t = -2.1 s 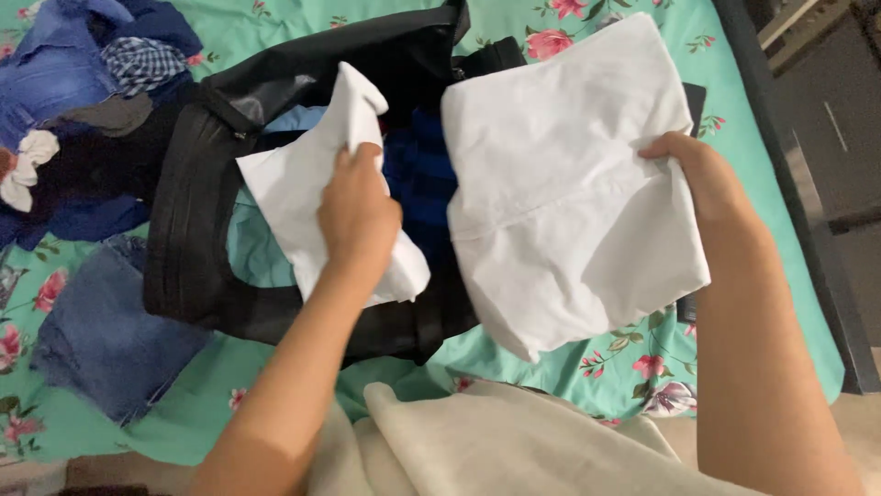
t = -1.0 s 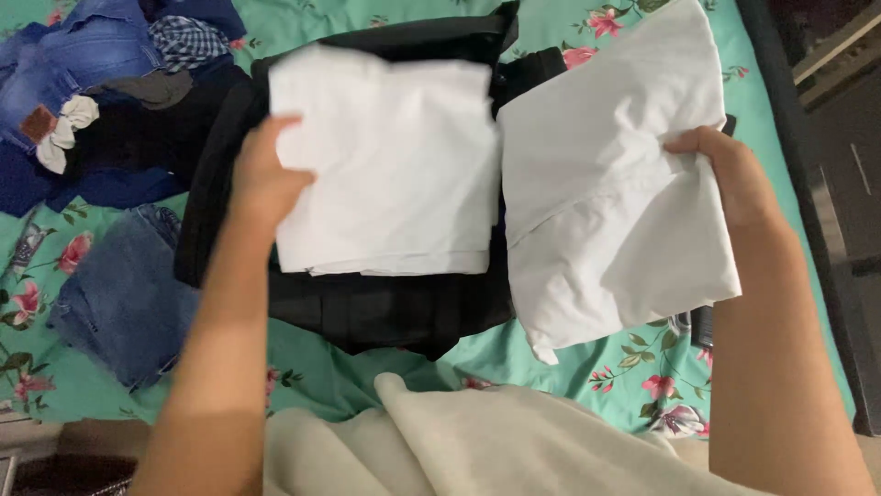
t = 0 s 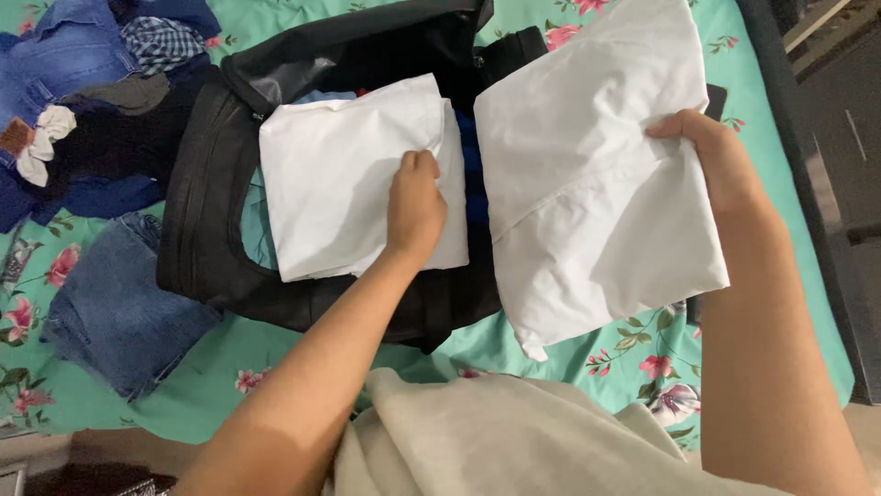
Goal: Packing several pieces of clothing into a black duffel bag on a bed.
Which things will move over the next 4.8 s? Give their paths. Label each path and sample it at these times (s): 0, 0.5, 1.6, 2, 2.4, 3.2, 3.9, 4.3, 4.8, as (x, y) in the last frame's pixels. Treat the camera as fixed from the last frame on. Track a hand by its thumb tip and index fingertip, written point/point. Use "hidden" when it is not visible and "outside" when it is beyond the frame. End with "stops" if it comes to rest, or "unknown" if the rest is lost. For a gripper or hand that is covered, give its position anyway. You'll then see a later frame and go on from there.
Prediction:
white folded shirt: (361, 179) (359, 182) (364, 183) (361, 184) (364, 175) (241, 161) (210, 152) (174, 147) (150, 149)
white folded trousers: (602, 179) (594, 182) (598, 185) (593, 184) (586, 177) (402, 185) (409, 192) (400, 192) (382, 191)
left hand: (423, 189)/(434, 174) (433, 206)/(432, 156) (432, 203)/(457, 177) (420, 201)/(441, 168) (366, 159)/(358, 128) (211, 177)/(170, 148) (182, 181)/(147, 154) (149, 176)/(108, 146) (126, 174)/(80, 143)
right hand: (655, 126)/(635, 131) (649, 133)/(627, 131) (650, 134)/(629, 137) (644, 133)/(620, 137) (635, 125)/(617, 125) (353, 151)/(370, 127) (348, 159)/(362, 134) (333, 203)/(321, 138) (325, 178)/(347, 136)

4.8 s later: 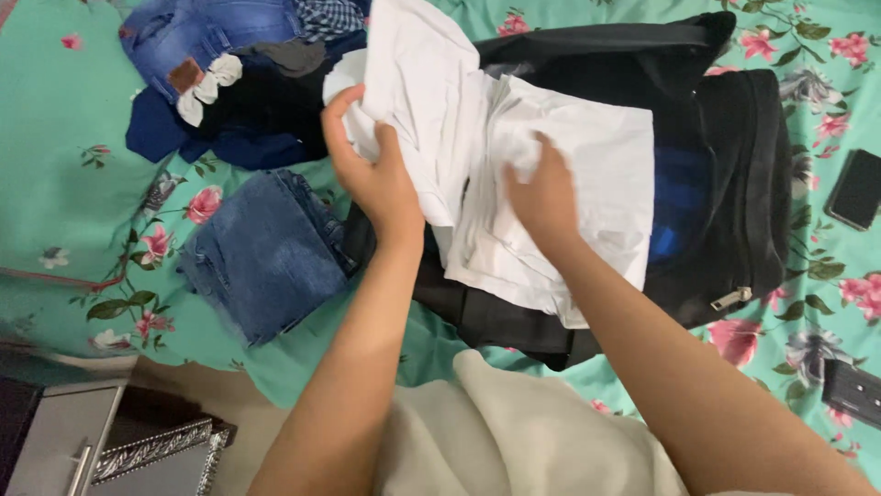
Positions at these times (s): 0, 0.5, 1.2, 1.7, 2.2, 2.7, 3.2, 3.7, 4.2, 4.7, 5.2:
white folded shirt: (416, 110) (440, 109) (566, 128) (566, 172) (563, 174) (601, 144) (550, 193) (554, 196) (559, 199) (671, 174) (637, 186)
white folded trousers: (557, 193) (550, 199) (621, 231) (593, 289) (593, 296) (596, 299) (597, 304) (602, 307) (610, 314) (649, 336) (622, 331)
left hand: (384, 129)/(363, 93) (405, 121)/(388, 79) (601, 173)/(633, 126) (490, 144)/(485, 117) (552, 204)/(535, 150) (606, 198)/(594, 132) (575, 233)/(569, 187) (496, 192)/(456, 159) (505, 210)/(494, 188) (649, 130)/(604, 115) (562, 136)/(524, 142)
right hand: (505, 169)/(536, 132) (626, 197)/(653, 197) (591, 181)/(600, 143) (593, 146)/(583, 108) (594, 136)/(564, 110) (663, 151)/(615, 136) (629, 180)/(645, 167) (624, 199)/(661, 207) (613, 203)/(643, 148) (581, 179)/(588, 163) (558, 242)/(556, 231)

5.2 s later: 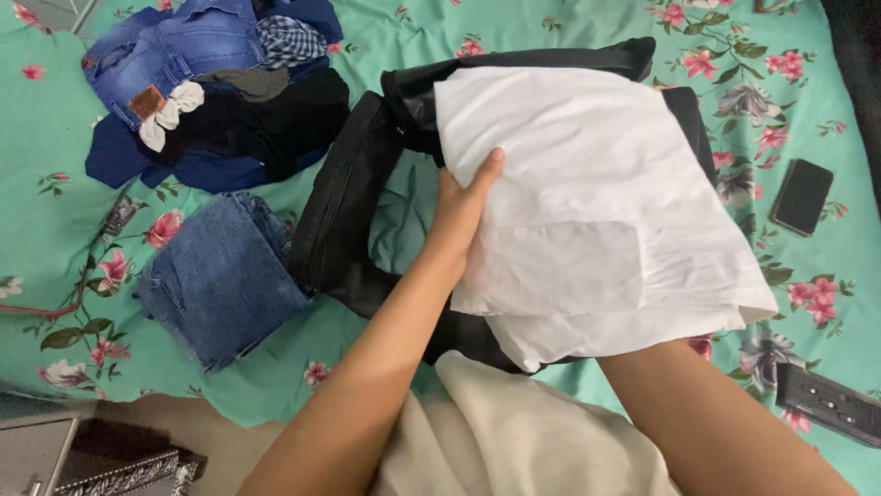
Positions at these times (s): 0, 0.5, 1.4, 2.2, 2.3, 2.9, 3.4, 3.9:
white folded shirt: (585, 200) (544, 233) (406, 188) (486, 202) (486, 202) (488, 202) (355, 161) (352, 188)
white folded trousers: (578, 339) (519, 351) hidden (549, 302) (548, 302) (551, 296) (506, 212) (501, 205)
left hand: (502, 156)/(475, 161) (464, 187)/(459, 210) (469, 128)/(454, 114) (563, 257)/(528, 218) (552, 255)/(525, 222) (533, 247)/(543, 197) (312, 165)/(305, 123) (404, 180)/(389, 155)
right hand: (520, 255)/(518, 245) (499, 305)/(494, 298) (472, 321)/(464, 327) (589, 183)/(554, 192) (588, 182)/(559, 194) (563, 240)/(592, 227) (565, 259)/(578, 202) (554, 265)/(596, 197)

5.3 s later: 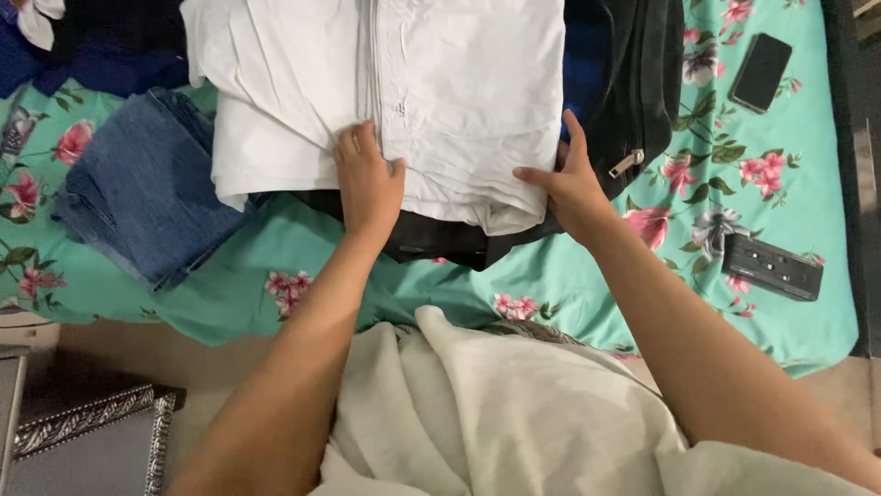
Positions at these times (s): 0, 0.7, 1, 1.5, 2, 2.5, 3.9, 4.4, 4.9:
white folded trousers: (468, 107) (471, 107) (478, 104) (463, 96) (467, 108) (567, 106) (555, 86) (546, 78) (578, 86)
left hand: (403, 159)/(370, 122) (402, 166)/(371, 140) (413, 140)/(386, 133) (405, 144)/(369, 143) (532, 93)/(511, 40) (787, 129)/(746, 57) (571, 204)/(597, 139) (504, 192)/(499, 134) (525, 179)/(537, 151)
right hand: (517, 173)/(572, 113) (529, 177)/(562, 112) (516, 189)/(530, 134) (480, 168)/(489, 137) (529, 73)/(503, 86) (773, 85)/(737, 54) (760, 139)/(722, 126) (721, 142)/(698, 153) (730, 121)/(715, 112)

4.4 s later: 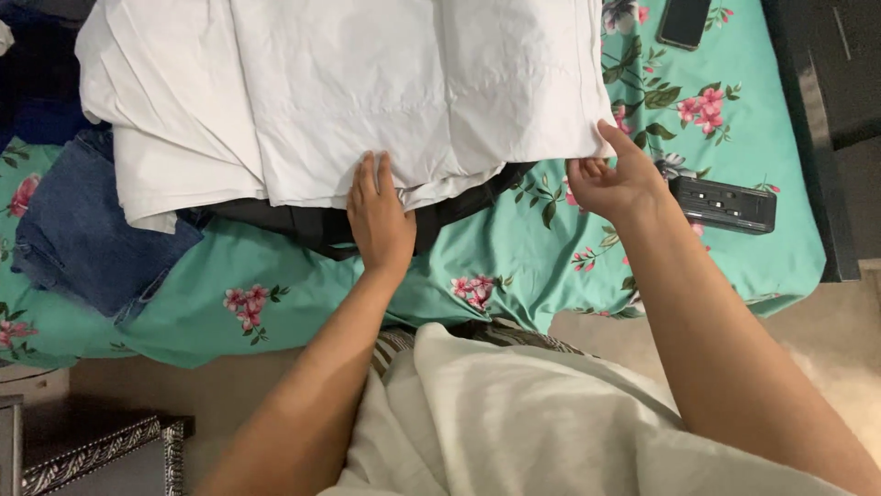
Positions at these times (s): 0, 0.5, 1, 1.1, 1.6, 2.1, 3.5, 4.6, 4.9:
white folded trousers: (427, 90) (445, 95) (445, 90) (443, 98) (426, 106) (410, 115) (291, 141) (311, 128) (302, 130)
left hand: (407, 207)/(383, 153) (416, 193)/(421, 163) (478, 134)/(489, 128) (473, 119)/(488, 117) (259, 135)/(306, 114) (304, 174)/(278, 103) outside (287, 183)/(290, 158) (354, 175)/(360, 141)
right hand: (603, 124)/(589, 137) (596, 104)/(590, 95) (587, 90)/(594, 59) (560, 98)/(568, 37) (364, 236)/(334, 175) (416, 163)/(446, 114) (264, 138)/(296, 114) (335, 150)/(351, 136) (391, 136)/(396, 121)

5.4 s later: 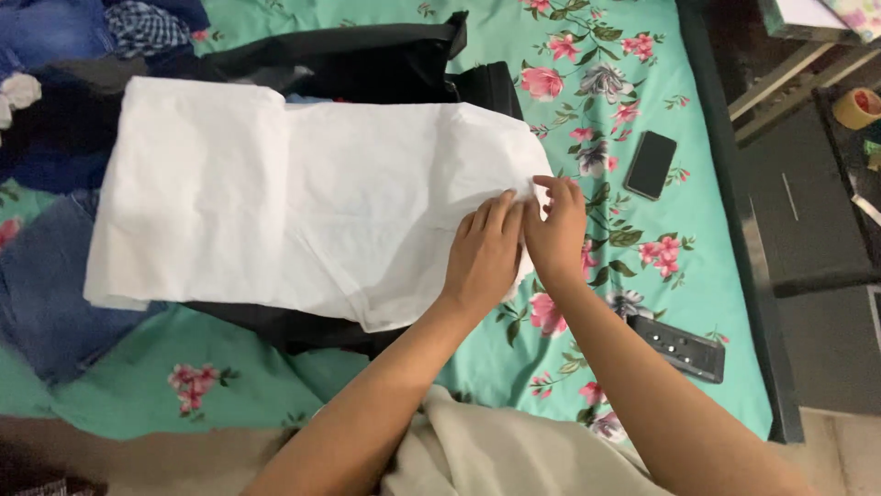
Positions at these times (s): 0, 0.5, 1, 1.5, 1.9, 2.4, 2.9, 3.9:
white folded trousers: (330, 204) (358, 225) (362, 229) (386, 225) (415, 220) (404, 214) (367, 225) (344, 201)
left hand: (516, 236)/(518, 201) (537, 289)/(541, 233) (548, 266)/(549, 222) (555, 262)/(568, 220) (573, 278)/(592, 239) (594, 282)/(615, 245) (582, 307)/(585, 271) (475, 329)/(490, 290)
right hand: (532, 199)/(534, 182) (539, 217)/(519, 223) (555, 218)/(547, 223) (590, 214)/(609, 189) (666, 215)/(697, 191) (661, 247)/(674, 214) (577, 238)/(585, 212) (534, 289)/(508, 263)

